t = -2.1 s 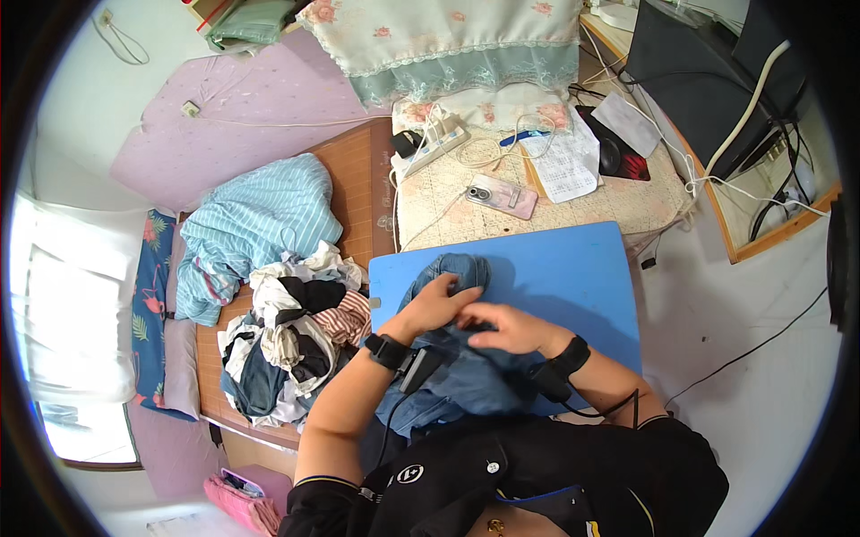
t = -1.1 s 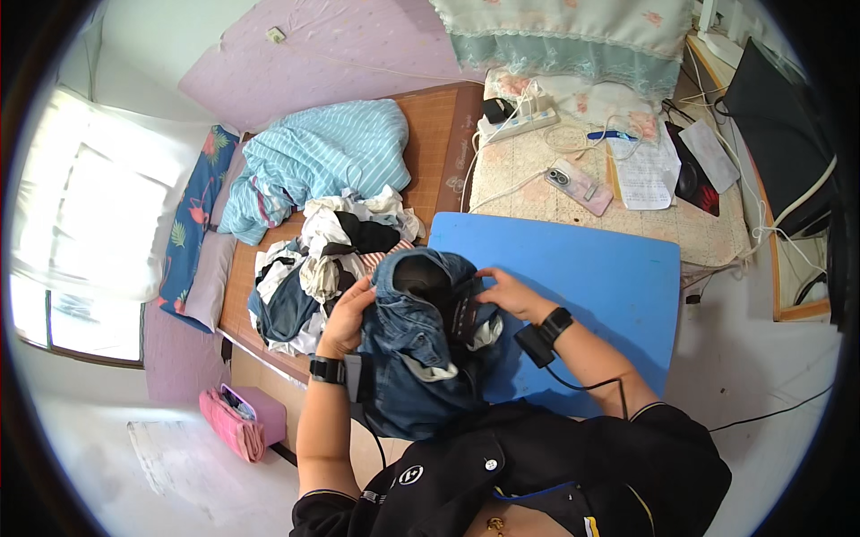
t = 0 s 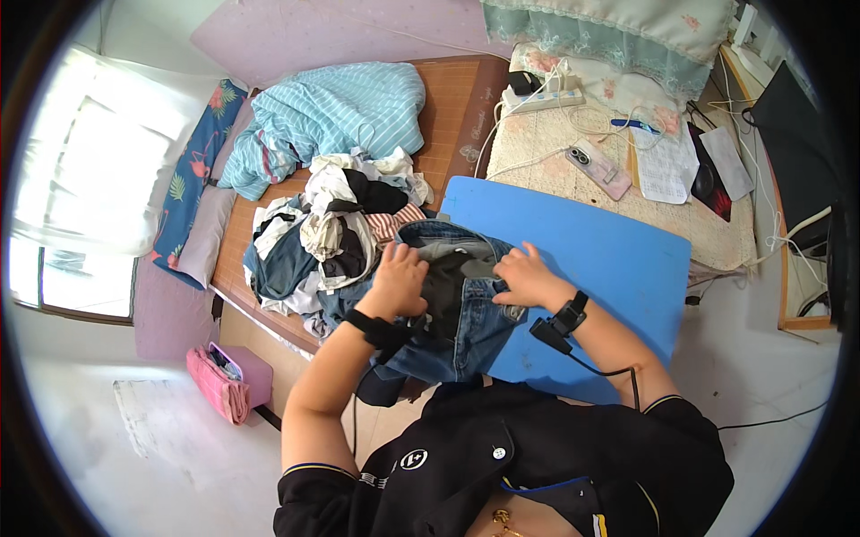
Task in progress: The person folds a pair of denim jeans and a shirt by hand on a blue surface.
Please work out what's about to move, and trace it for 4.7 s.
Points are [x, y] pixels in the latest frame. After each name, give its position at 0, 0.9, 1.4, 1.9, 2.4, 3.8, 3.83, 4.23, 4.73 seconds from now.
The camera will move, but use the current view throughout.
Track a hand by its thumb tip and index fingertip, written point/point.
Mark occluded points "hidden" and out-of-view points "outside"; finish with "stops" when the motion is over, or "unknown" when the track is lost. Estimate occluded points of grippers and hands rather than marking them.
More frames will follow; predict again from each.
blue denim jeans: [443, 309] [325, 386] [233, 447] outside outside [491, 318] [501, 311] [558, 276] [549, 268]
left hand: [419, 300]/[419, 270] [263, 386]/[259, 382] [195, 431]/[188, 422] outside outside [432, 182]/[432, 168] [443, 181]/[443, 167] [553, 230]/[550, 224] [566, 242]/[554, 237]
right hand: [498, 302]/[502, 277] [446, 376]/[442, 372] [318, 480]/[325, 483] outside outside [644, 245]/[654, 253] [641, 239]/[651, 244] [615, 227]/[623, 222] [598, 243]/[609, 233]

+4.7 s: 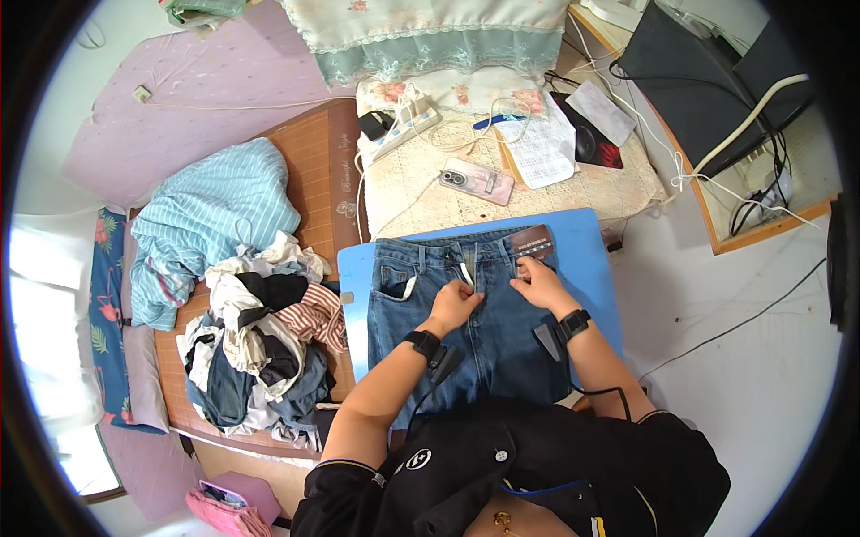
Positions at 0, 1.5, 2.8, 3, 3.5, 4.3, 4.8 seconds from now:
blue denim jeans: [473, 326] [494, 308] [482, 326] [474, 327] [471, 336] [480, 331] [479, 328]
left hand: [479, 295]/[466, 293] [525, 257]/[521, 243] [469, 280]/[468, 279] [461, 288]/[467, 280] [470, 315]/[474, 307] [474, 312]/[475, 307] [472, 297]/[472, 292]
right hand: [512, 281]/[519, 263] [547, 234]/[544, 239] [512, 281]/[521, 267] [479, 302]/[494, 288] [483, 303]/[487, 306] [479, 321]/[490, 308] [476, 314]/[489, 305]

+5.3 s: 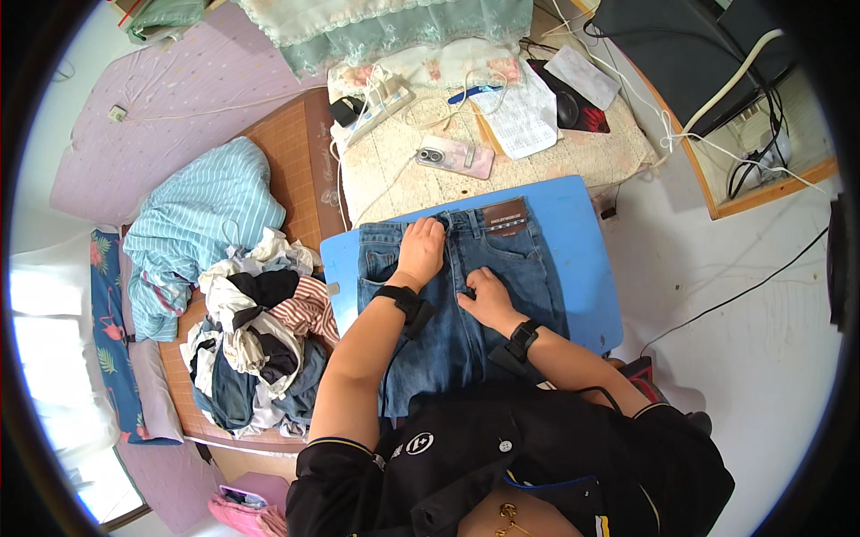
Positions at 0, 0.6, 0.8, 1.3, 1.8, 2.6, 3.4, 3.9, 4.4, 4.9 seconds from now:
blue denim jeans: [464, 306] [458, 312] [456, 315] [460, 309] [448, 309] [451, 339] [453, 345] stops
left hand: [441, 237]/[440, 234] [436, 273]/[441, 255] [412, 234]/[411, 218] [424, 245]/[430, 230] [422, 247]/[426, 235] [428, 282]/[434, 279] [431, 292]/[436, 287] [433, 298]/[444, 295] [432, 290]/[437, 284] [433, 302]/[437, 295]
right hand: [461, 296]/[472, 286] [461, 299]/[468, 291] [465, 259]/[468, 252] [451, 236]/[447, 223] [433, 248]/[432, 236] [439, 277]/[444, 266] [454, 289]/[448, 274] [450, 295]/[445, 282] [451, 294]/[442, 273] [447, 298]/[440, 281]

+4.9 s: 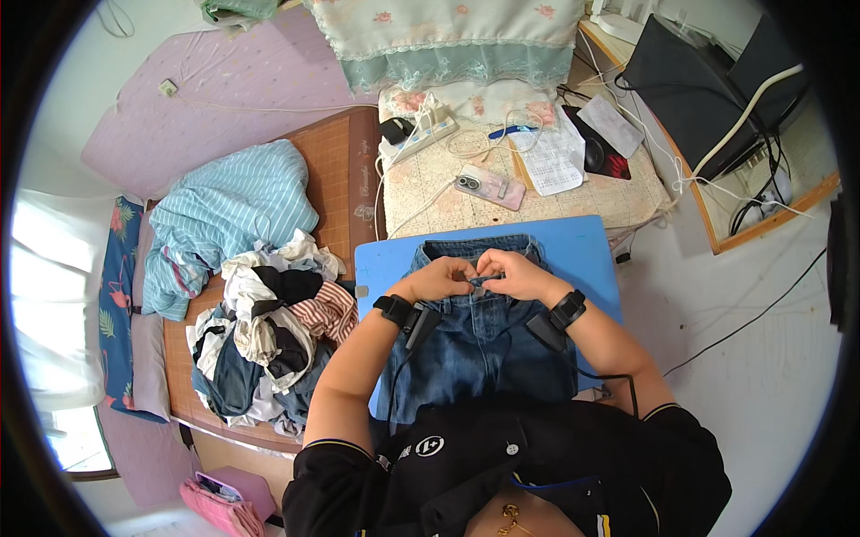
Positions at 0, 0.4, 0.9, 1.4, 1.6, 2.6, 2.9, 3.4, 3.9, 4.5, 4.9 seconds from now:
left hand: [472, 290]/[476, 285] [479, 288]/[482, 281] [483, 298]/[478, 273] [441, 273]/[450, 265] [427, 277]/[432, 256] [437, 281]/[427, 283] [429, 278]/[411, 269] [410, 272]/[385, 283] [468, 304]/[454, 271] [474, 280]/[458, 247] [454, 292]/[430, 258]
right hand: [486, 286]/[482, 272] [487, 281]/[488, 271] [486, 283]/[491, 274] [484, 291]/[496, 284] [489, 285]/[503, 279] [530, 271]/[551, 249] [541, 264]/[554, 258] [566, 271]/[569, 279] [515, 302]/[521, 274] unknown

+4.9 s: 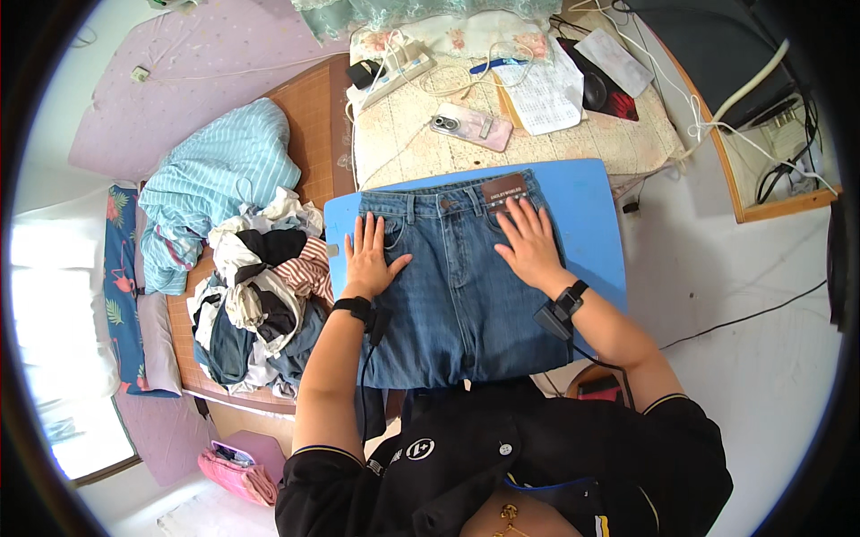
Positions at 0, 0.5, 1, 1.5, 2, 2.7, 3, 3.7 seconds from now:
blue denim jeans: [460, 285] [453, 295] [444, 317] [447, 328] [447, 318] [450, 303] [453, 302] [447, 307]
left hand: [408, 257]/[379, 218] [357, 315]/[338, 305] [342, 401]/[337, 402] [335, 408]/[323, 400] [439, 398]/[418, 359] unknown
right hand: [499, 248]/[503, 216] [553, 314]/[559, 317] [529, 396]/[538, 399] [542, 417]/[547, 418] [555, 414]/[554, 417] [558, 409]/[563, 414] [552, 405]/[557, 406] [550, 422]/[546, 409]

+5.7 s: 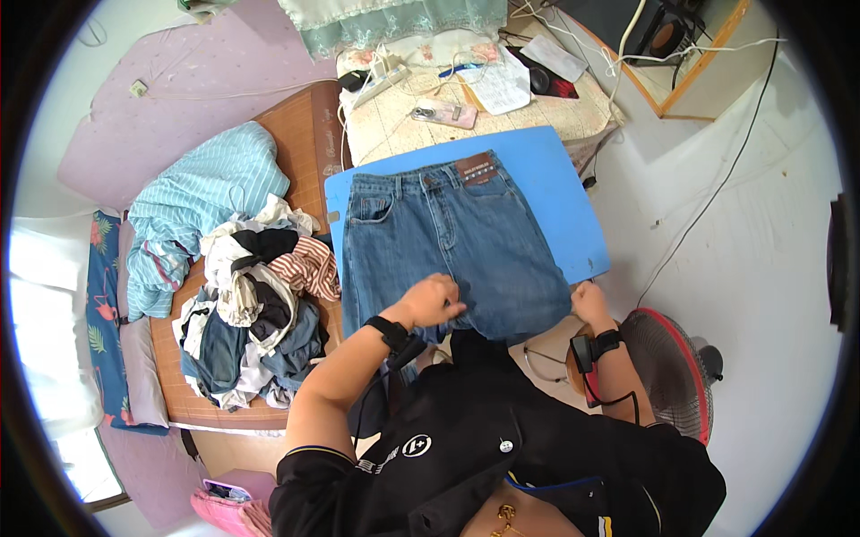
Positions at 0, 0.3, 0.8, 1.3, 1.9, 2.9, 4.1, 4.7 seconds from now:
blue denim jeans: [450, 258] [451, 227] [463, 193] [437, 307] [415, 493] outside [483, 514] [253, 499]
left hand: [459, 309]/[450, 302] [393, 178]/[372, 159] [437, 161]/[422, 139] [414, 281]/[388, 270] [397, 459]/[407, 438] [407, 484]/[408, 465] [373, 456]/[376, 443] [222, 411]/[221, 394]
right hand: [575, 292]/[579, 297] [524, 175]/[532, 173] [490, 126]/[492, 128] [490, 253]/[491, 240] [456, 518]/[462, 502] outside outside unknown

